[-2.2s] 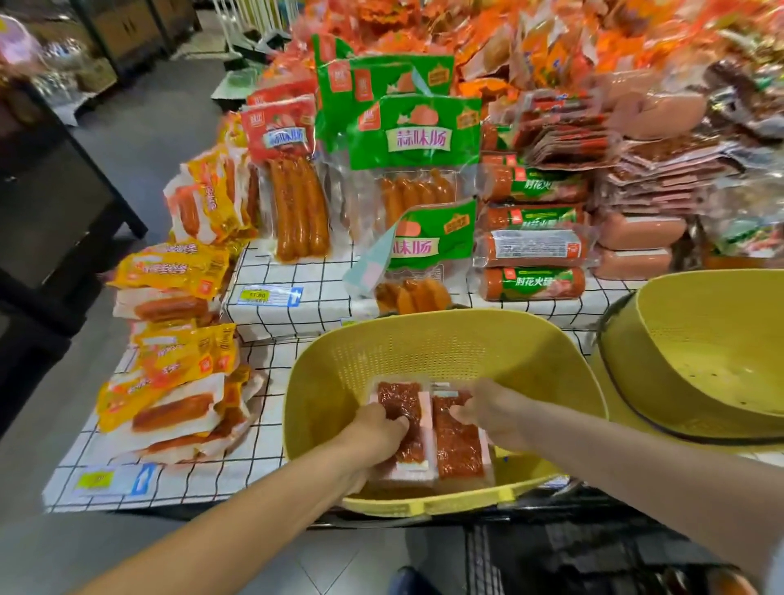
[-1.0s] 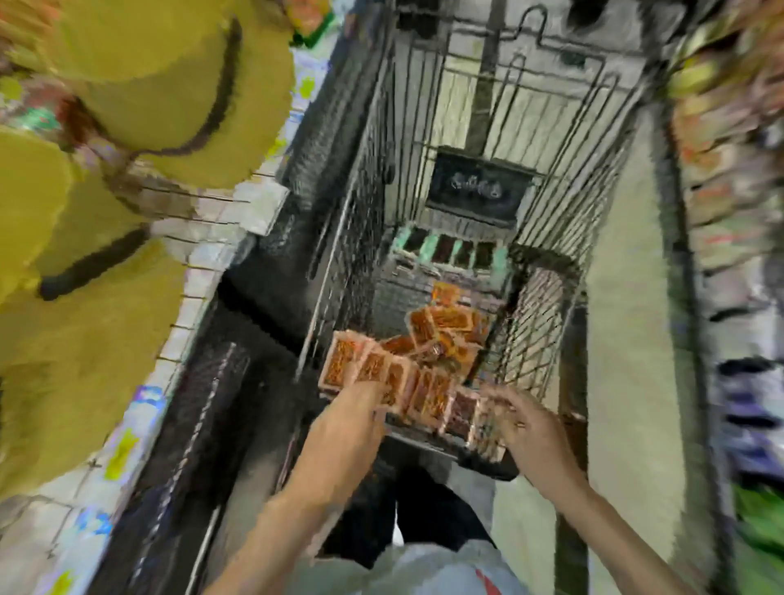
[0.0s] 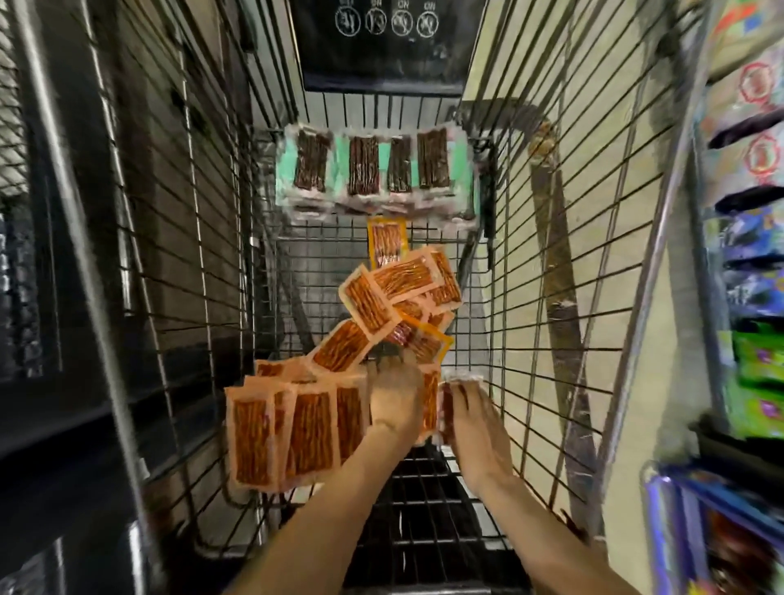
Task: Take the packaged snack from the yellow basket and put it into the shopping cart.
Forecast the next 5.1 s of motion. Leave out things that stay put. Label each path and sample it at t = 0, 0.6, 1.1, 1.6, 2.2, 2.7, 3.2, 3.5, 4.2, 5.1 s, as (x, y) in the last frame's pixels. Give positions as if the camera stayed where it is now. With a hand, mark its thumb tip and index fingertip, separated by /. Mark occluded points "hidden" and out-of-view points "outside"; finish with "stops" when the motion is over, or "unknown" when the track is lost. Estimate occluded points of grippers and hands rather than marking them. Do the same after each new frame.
dark red snack packets: hidden (421, 412) (421, 412) (421, 412) (434, 422) (425, 423) (349, 471) outside hidden hidden
dark red snack packets: (451, 409) (451, 409) (451, 409) (451, 409) (453, 422) (455, 427) (460, 405) (382, 566) hidden hidden
bunch of orange snack packets: (428, 399) (325, 300) (331, 306) stops
left hand: (453, 439)/(411, 414) (373, 342)/(369, 311) (403, 408)/(409, 376) (397, 412)/(403, 374) (419, 421)/(419, 385) (430, 429)/(425, 415) (356, 399)/(370, 384) outside unknown
right hand: (450, 422)/(453, 371) (467, 420)/(475, 359) (467, 407)/(467, 364) (457, 418)/(465, 362) (456, 416)/(459, 402) (447, 439)/(454, 411) (449, 409)/(441, 363) (364, 592)/(322, 497) unknown

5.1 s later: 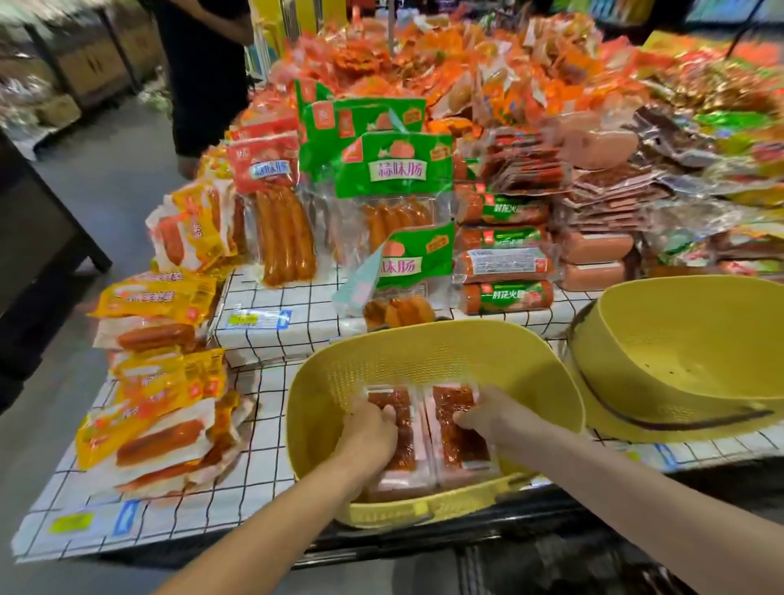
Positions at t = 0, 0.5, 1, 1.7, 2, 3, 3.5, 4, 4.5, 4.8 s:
dark red snack packets: (394, 432) (412, 419) (412, 419) hidden hidden hidden hidden hidden hidden hidden
wire shopping cart: (600, 564) (600, 564) (600, 564) outside outside outside outside stops
left hand: (384, 402)/(365, 400) (412, 380)/(384, 330) outside outside outside outside outside outside outside outside
right hand: (453, 418)/(452, 416) (488, 385)/(489, 353) outside outside outside outside outside outside outside outside

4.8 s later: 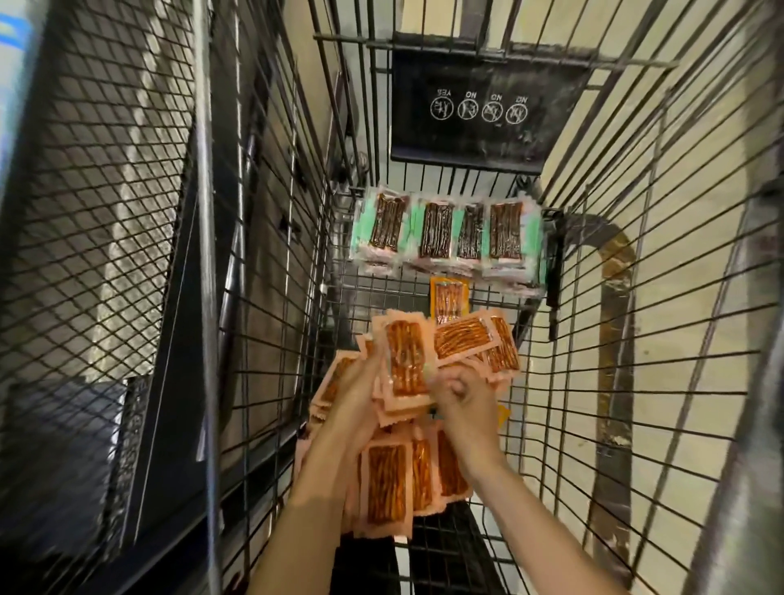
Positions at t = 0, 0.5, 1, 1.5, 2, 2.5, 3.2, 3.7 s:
bunch of orange snack packets: (377, 358) (377, 350) (367, 354) (371, 348) (382, 369) (347, 371) (335, 373) (341, 383)
orange stick snack packet: (464, 336) (454, 336) (446, 343) (412, 365) (413, 347) (377, 339) (366, 340) (371, 346)
bunch of orange snack packets: (502, 343) (502, 343) (502, 343) (502, 343) (492, 339) (476, 310) (434, 299) (443, 362)
left hand: (396, 345)/(407, 351) (393, 346)/(386, 334) (380, 353)/(375, 339) (398, 351)/(384, 340) (398, 361)/(388, 345) (352, 366)/(358, 343) (341, 367)/(346, 341) (347, 376)/(351, 348)
right hand: (425, 377)/(425, 384) (456, 321)/(477, 340) (447, 336)/(477, 325) (416, 353)/(411, 340) (508, 322)/(522, 321) (467, 299)/(464, 316) (426, 305)/(436, 286) (447, 376)/(458, 328)

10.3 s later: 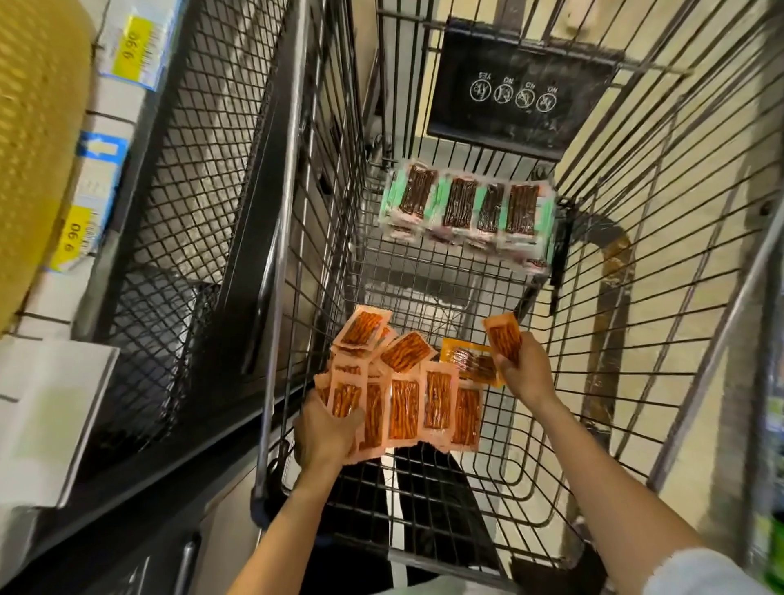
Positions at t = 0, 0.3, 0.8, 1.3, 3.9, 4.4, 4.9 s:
bunch of orange snack packets: (345, 402) (344, 407) (343, 410) (335, 423) hidden hidden hidden
bunch of orange snack packets: (503, 339) (485, 366) (405, 400) (395, 404) hidden hidden hidden
right hand: (496, 354)/(502, 345) (468, 371)/(469, 360) (387, 409)/(413, 394) (376, 411)/(394, 399) unknown

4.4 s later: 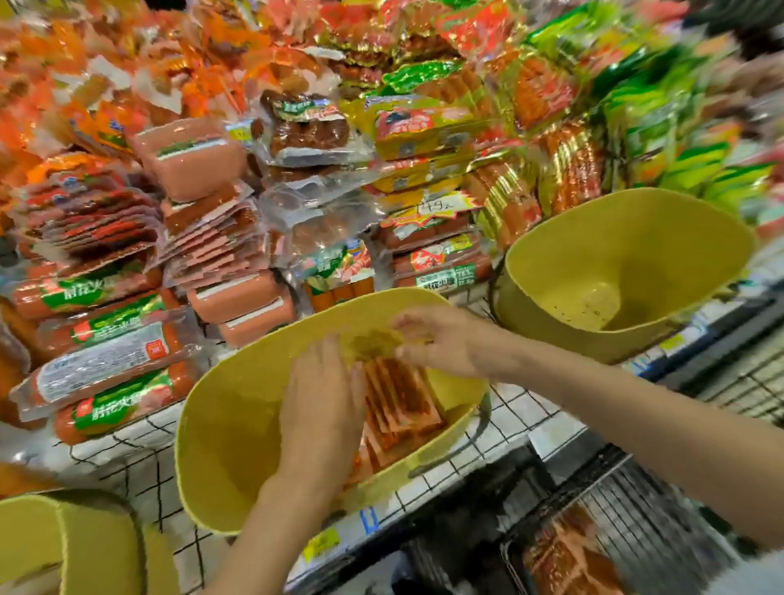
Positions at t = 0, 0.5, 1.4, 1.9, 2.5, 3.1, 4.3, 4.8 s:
bunch of orange snack packets: hidden hidden (561, 567) (559, 568) (558, 560) (585, 569) (575, 428) (321, 402)
bunch of orange snack packets: outside outside outside outside outside outside outside (394, 382)
left hand: (361, 358)/(340, 335) (658, 569)/(663, 560) outside/(544, 525) (561, 588)/(549, 552) (559, 581)/(552, 558) (595, 586)/(597, 565) (651, 484)/(593, 415) (339, 401)/(338, 389)
right hand: (394, 350)/(384, 327) outside outside outside outside outside outside/(756, 392) (365, 370)/(370, 359)

